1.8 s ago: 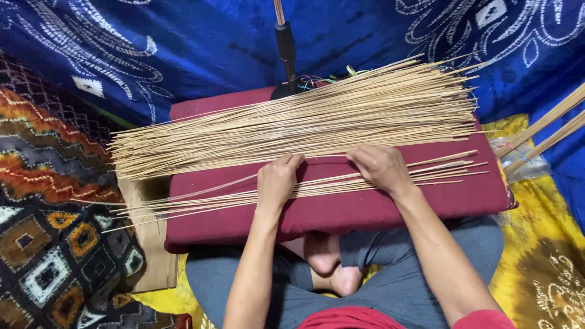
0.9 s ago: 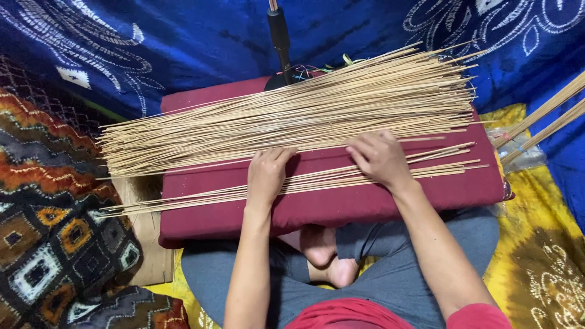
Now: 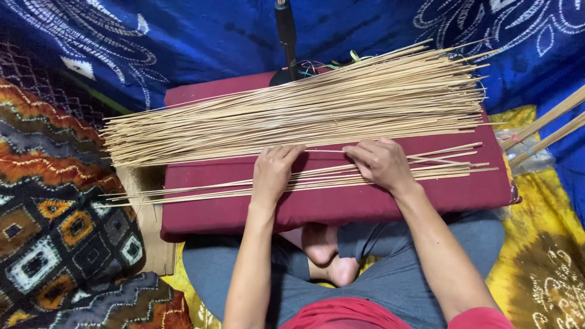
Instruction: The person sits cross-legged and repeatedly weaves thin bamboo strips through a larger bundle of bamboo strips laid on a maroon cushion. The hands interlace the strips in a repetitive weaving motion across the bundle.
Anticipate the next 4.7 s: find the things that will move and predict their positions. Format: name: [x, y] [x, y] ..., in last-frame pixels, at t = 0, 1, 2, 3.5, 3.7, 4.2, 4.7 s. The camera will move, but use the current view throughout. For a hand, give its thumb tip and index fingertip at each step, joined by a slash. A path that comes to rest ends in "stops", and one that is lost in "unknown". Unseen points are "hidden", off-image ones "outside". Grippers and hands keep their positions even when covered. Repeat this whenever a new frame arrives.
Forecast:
thin bamboo strip: [297, 151] [305, 148] [362, 137] [416, 151] [415, 155] [433, 157] [444, 149]
right hand: [353, 154]/[346, 153] [349, 153]/[344, 147] [371, 138]/[364, 134] [354, 155]/[341, 151] stops

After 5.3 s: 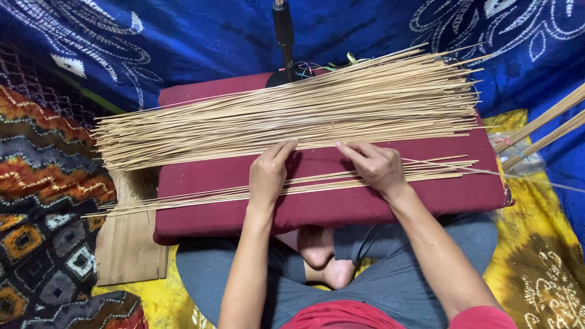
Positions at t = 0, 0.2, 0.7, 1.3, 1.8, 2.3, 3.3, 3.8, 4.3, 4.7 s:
thin bamboo strip: [471, 168] [475, 183] [466, 169] [463, 181] [462, 137] [455, 142] [417, 158] [398, 159] [384, 152] [378, 155]
left hand: [278, 156]/[294, 145] [279, 155]/[295, 145] [297, 155]/[307, 152] [282, 150]/[296, 150] [286, 153]/[298, 151] [296, 159]/[300, 158] [298, 156]/[303, 156] [305, 158]/[307, 161] [309, 163]/[310, 164] [321, 164]/[321, 163]
right hand: [354, 150]/[339, 148] [358, 147]/[346, 139] [348, 149]/[349, 149] [352, 157]/[350, 163] [348, 151]/[350, 154] [350, 149]/[347, 151] [345, 151]/[344, 150] [338, 159]/[337, 158] [339, 157]/[341, 154] [335, 162]/[338, 163]

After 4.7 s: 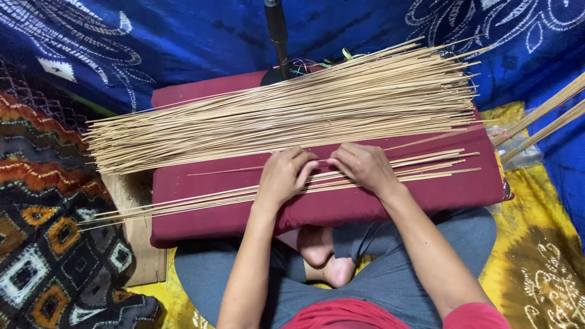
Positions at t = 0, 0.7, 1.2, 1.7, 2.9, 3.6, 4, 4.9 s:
thin bamboo strip: [375, 152] [360, 154] [355, 155] [345, 152] [324, 154] [285, 156] [286, 164] [260, 170]
left hand: [317, 162]/[317, 160] [314, 164]/[316, 163] [306, 160]/[307, 160] [303, 158]/[306, 160] [306, 159]/[307, 160] [310, 159]/[309, 156] [304, 159]/[306, 161] [311, 163]/[312, 162]

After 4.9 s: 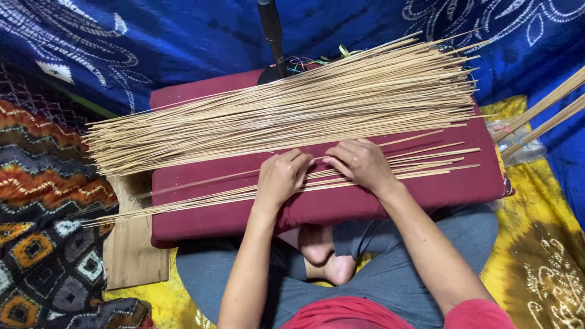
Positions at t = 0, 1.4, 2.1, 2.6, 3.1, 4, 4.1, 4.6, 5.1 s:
thin bamboo strip: [259, 170] [233, 180] [215, 189] [199, 191] [186, 190] [169, 197] [170, 193] [181, 193] [273, 158]
left hand: [310, 162]/[311, 161] [302, 159]/[305, 159] [303, 157]/[303, 159] [304, 159]/[304, 160] [302, 154]/[302, 153] [313, 161]/[306, 156] [309, 158]/[306, 161] [307, 156]/[310, 153] [238, 167]/[245, 166]
right hand: [326, 158]/[328, 155] [332, 151]/[335, 151] [332, 152]/[336, 153] [332, 149]/[336, 149] [336, 145]/[338, 143] [335, 148]/[334, 147] [332, 154]/[331, 152] [333, 156]/[327, 149] [450, 151]/[440, 143]

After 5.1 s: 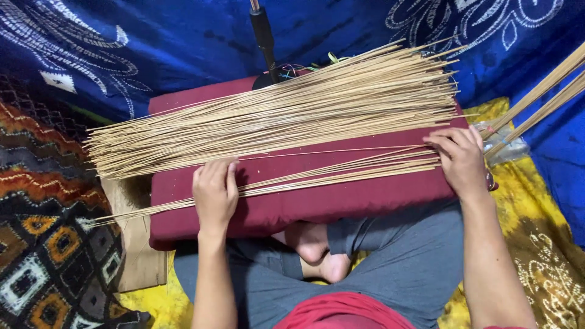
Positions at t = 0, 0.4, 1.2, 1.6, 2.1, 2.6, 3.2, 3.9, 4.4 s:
thin bamboo strip: [265, 156] [291, 183] hidden hidden hidden hidden hidden hidden hidden
thin bamboo strip: hidden hidden hidden [290, 135] [399, 129] [202, 171] [199, 181] [207, 178] [218, 166]
left hand: [231, 165]/[238, 164] [273, 193]/[264, 175] [275, 150]/[275, 147] [283, 143]/[289, 134] [261, 138]/[267, 136] [303, 153]/[308, 150] [290, 154]/[291, 155] [288, 158]/[294, 157] [283, 157]/[290, 153]
right hand: [435, 147]/[425, 139] [359, 181]/[359, 163] [342, 128]/[347, 125] [345, 127]/[345, 125] [491, 119]/[491, 125] [327, 151]/[322, 147] [332, 143]/[332, 143] [322, 152]/[321, 152] [322, 151]/[323, 149]

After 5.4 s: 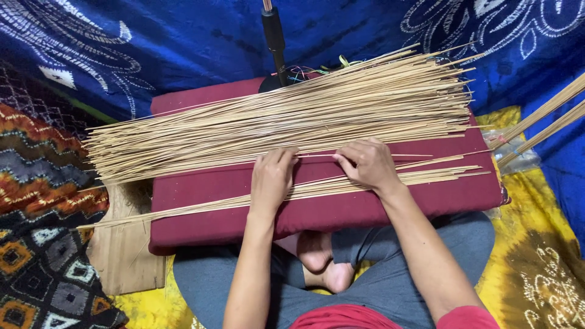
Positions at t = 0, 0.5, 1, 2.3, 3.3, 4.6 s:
thin bamboo strip: [249, 162] [264, 161] [278, 167] [306, 159] [356, 156] [399, 163]
left hand: [294, 160]/[299, 153] [298, 160]/[304, 158] [294, 163]/[302, 161] [287, 166]/[300, 162] [290, 167]/[302, 163] [285, 170]/[300, 162]

